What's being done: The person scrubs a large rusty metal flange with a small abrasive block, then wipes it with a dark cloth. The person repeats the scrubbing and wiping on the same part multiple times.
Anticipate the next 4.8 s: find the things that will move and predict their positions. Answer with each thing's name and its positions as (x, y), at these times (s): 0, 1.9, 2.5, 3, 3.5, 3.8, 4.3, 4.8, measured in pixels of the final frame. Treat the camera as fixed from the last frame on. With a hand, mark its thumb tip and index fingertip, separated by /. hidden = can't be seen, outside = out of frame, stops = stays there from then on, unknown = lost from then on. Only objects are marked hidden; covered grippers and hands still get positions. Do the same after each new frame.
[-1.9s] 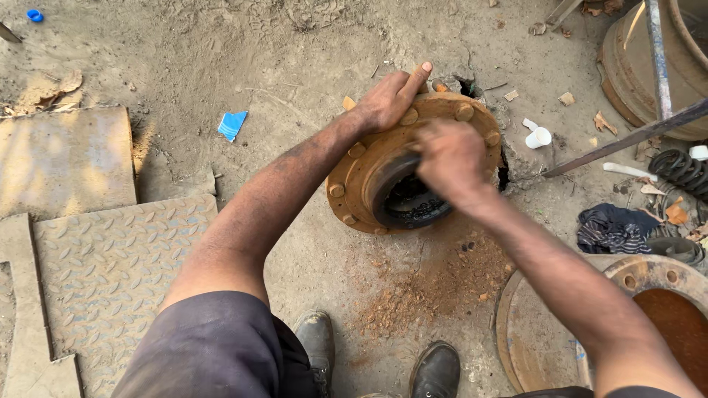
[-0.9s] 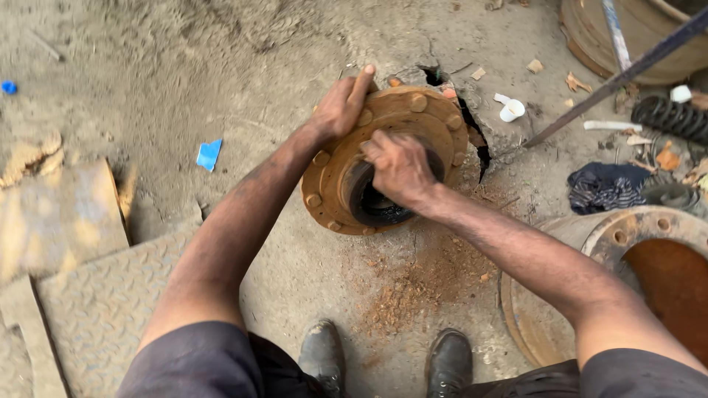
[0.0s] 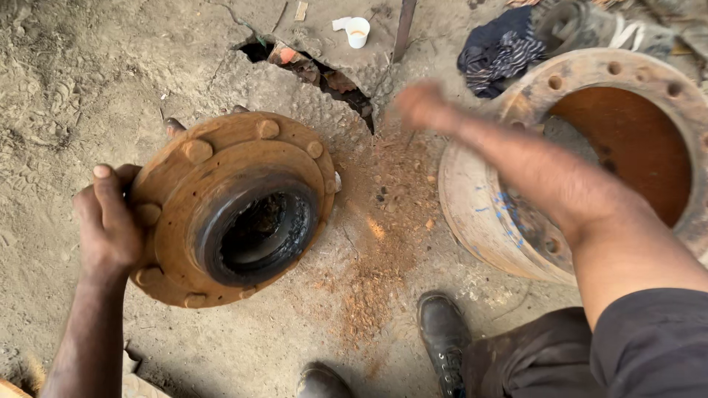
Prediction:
large rusty metal flange hub: (234, 210) (162, 340) (146, 352) stops
dark cloth: (500, 53) hidden (134, 160) (173, 198) (140, 187) (194, 303) (145, 197) (163, 300)
left hand: (103, 167)/(154, 187) (292, 187)/(281, 137) (121, 130)/(119, 71) (66, 103)/(84, 88) (12, 104)/(60, 105) (45, 107)/(79, 104) (1, 104)/(60, 108) (33, 105)/(83, 104)

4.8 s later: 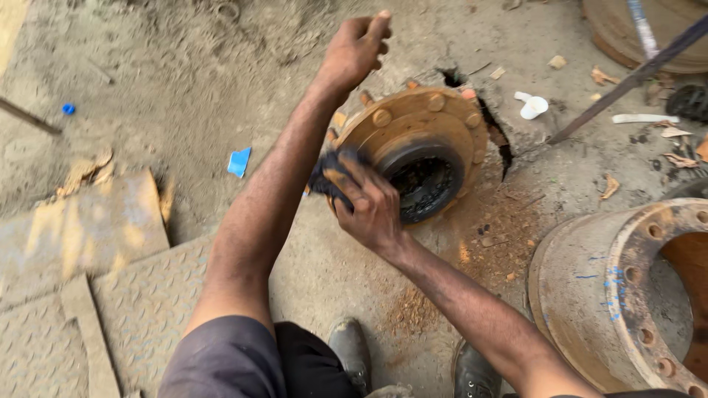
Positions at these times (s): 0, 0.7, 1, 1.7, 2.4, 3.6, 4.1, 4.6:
large rusty metal flange hub: (412, 160) (440, 150) (426, 162) (422, 173) (437, 189) (419, 242) (413, 143) (416, 137)
dark cloth: (335, 175) (474, 195) (464, 87) (465, 107) (492, 162) (498, 238) (477, 72) (496, 75)
left hand: (384, 17)/(386, 35) (405, 81)/(394, 84) (406, 89)/(391, 102) (380, 117)/(376, 121) (417, 185)/(409, 183) (410, 239)/(411, 245) (380, 82)/(365, 79) (420, 70)/(399, 58)
right hand: (341, 200)/(330, 180) (486, 180)/(486, 164) (471, 108)/(479, 79) (461, 101)/(455, 107) (485, 164)/(481, 154) (485, 217)/(479, 224) (477, 74)/(475, 75) (494, 74)/(490, 77)

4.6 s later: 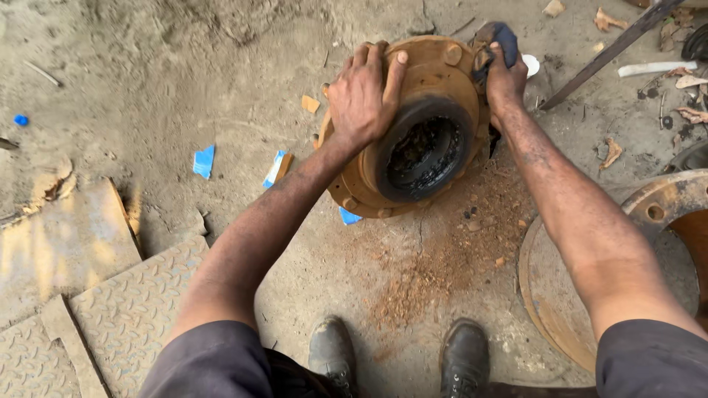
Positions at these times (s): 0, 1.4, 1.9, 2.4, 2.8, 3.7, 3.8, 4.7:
large rusty metal flange hub: (407, 130) (407, 145) (407, 145) (407, 145) (407, 145) (413, 148) (411, 147) (415, 140)
dark cloth: (496, 46) (369, 87) (353, 105) (340, 235) (331, 130) (466, 111) (489, 142) (473, 186)
left hand: (403, 60)/(379, 44) (290, 28)/(343, 41) (273, 28)/(321, 42) (280, 41)/(321, 57) (289, 46)/(326, 58) (378, 92)/(372, 63) (379, 93)/(371, 64) (380, 85)/(375, 58)
right hand: (494, 46)/(489, 48) (355, 132)/(353, 95) (364, 134)/(356, 108) (349, 243)/(344, 240) (361, 149)/(346, 138) (471, 145)/(467, 127) (466, 170)/(465, 157) (447, 194)/(470, 183)

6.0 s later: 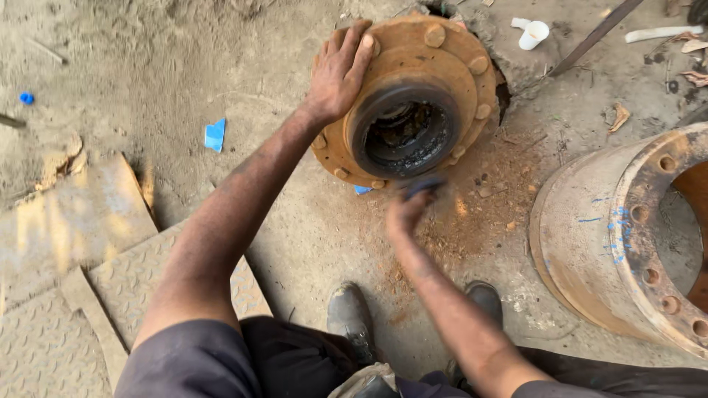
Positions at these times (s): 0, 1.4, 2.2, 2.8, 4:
dark cloth: (423, 188) (398, 11) (380, 10) (328, 184) (426, 52)
left hand: (366, 47)/(364, 23) (282, 5)/(314, 15) outside/(317, 6) outside/(316, 12) (349, 29)/(350, 26)
right hand: (402, 185)/(415, 174) (385, 69)/(394, 30) (390, 73)/(396, 17) (346, 201)/(334, 198) (459, 86)/(441, 64)

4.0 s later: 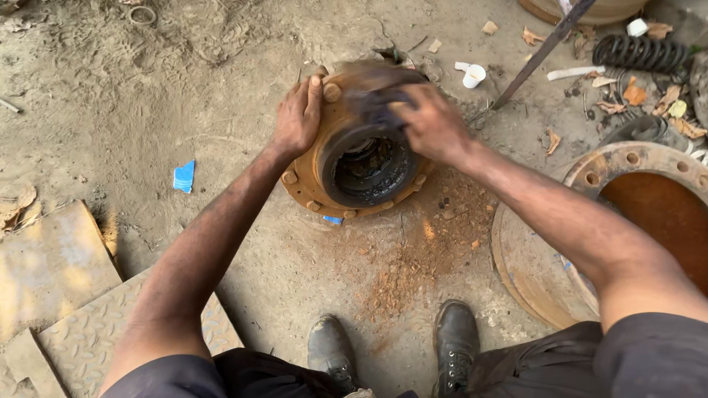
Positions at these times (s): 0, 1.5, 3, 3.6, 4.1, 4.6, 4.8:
dark cloth: (382, 97) (293, 193) (589, 43) (413, 83) (394, 21) (494, 123) (486, 53)
right hand: (411, 124)/(395, 107) (296, 210)/(297, 191) (588, 43)/(617, 29) (446, 82)/(433, 62) (418, 62)/(409, 45) (496, 115)/(501, 106) (506, 74)/(503, 44)

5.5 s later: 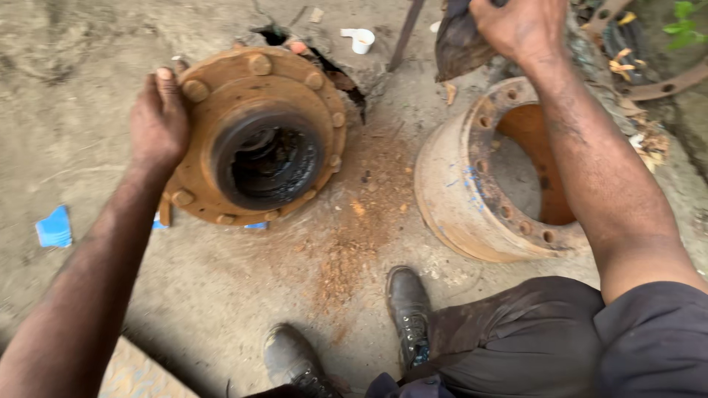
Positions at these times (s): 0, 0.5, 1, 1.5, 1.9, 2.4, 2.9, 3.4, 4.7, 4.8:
dark cloth: (454, 66) (516, 86) (494, 69) (487, 89) stops
small brown abrasive block: hidden hidden hidden hidden hidden (298, 79) (296, 100) (266, 96) (240, 114) (259, 102)
left hand: (165, 70)/(172, 84) (170, 69)/(180, 80) (170, 76)/(176, 85) (176, 89)/(179, 83) (183, 92)/(182, 81) (182, 91)/(178, 82) (183, 92)/(178, 81) (192, 92)/(180, 81) (204, 98)/(186, 81) (205, 98)/(186, 82)

